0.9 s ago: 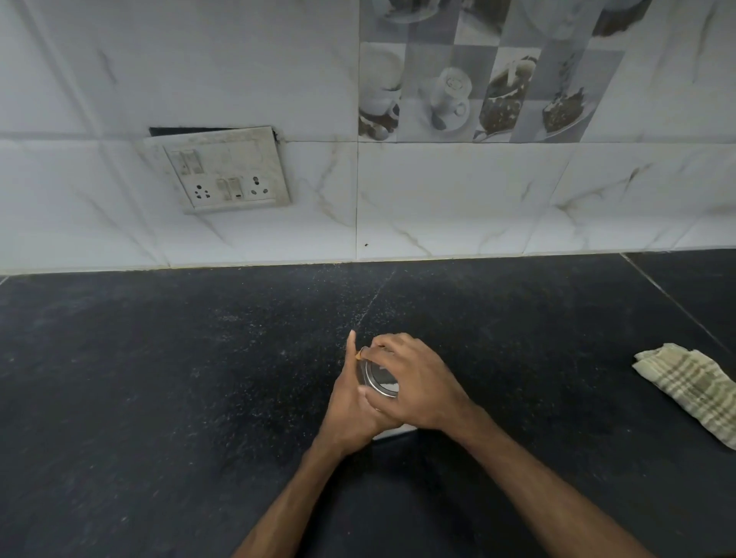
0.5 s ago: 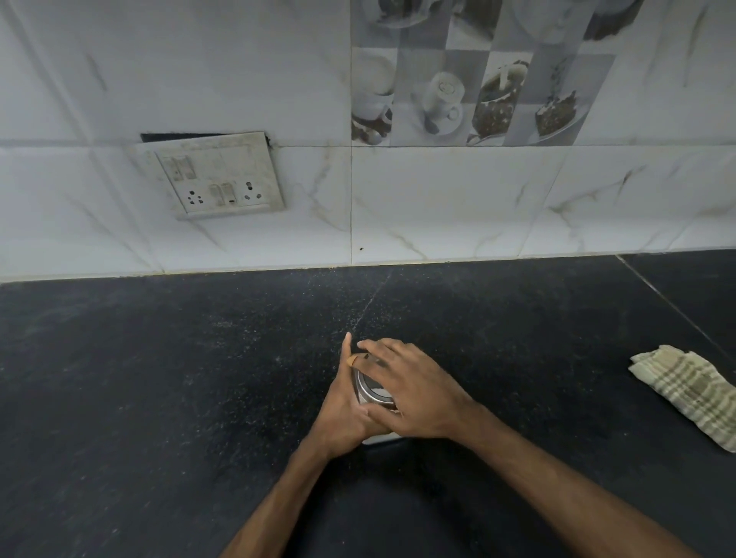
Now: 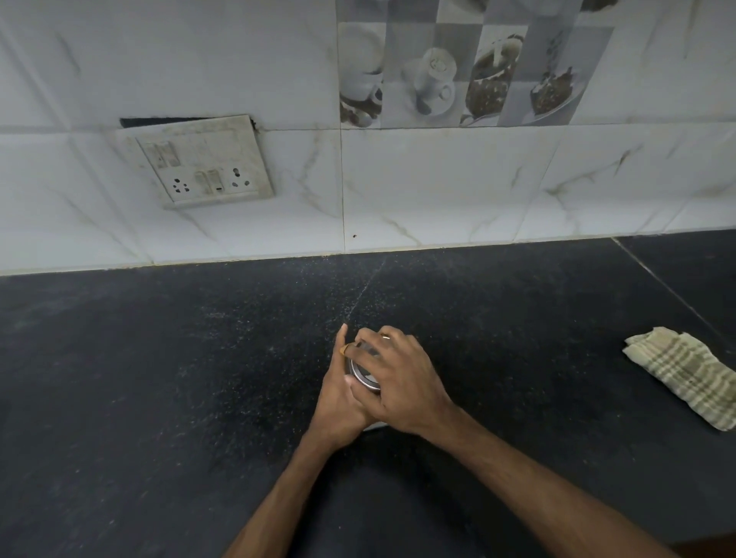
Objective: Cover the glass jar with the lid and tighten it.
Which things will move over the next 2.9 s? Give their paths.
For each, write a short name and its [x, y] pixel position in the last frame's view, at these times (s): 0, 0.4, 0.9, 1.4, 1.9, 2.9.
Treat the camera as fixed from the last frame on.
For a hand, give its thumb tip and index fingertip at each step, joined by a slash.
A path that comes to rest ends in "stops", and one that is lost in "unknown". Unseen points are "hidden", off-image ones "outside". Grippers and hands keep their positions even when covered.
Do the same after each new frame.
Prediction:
square glass jar: [370, 397] [376, 398] [374, 395] [379, 388] [374, 365] [339, 278]
round metal-rimmed clear lid: [373, 362] [376, 364] [375, 362] [381, 362] [376, 341] [341, 256]
left hand: [406, 400]/[349, 322] [391, 410]/[366, 335] [397, 395]/[368, 335] [398, 414]/[354, 334] [381, 373]/[370, 331] [352, 295]/[328, 256]
right hand: [348, 378]/[349, 350] [357, 391]/[345, 349] [350, 382]/[348, 348] [347, 419]/[407, 330] [335, 384]/[399, 321] [312, 289]/[365, 247]

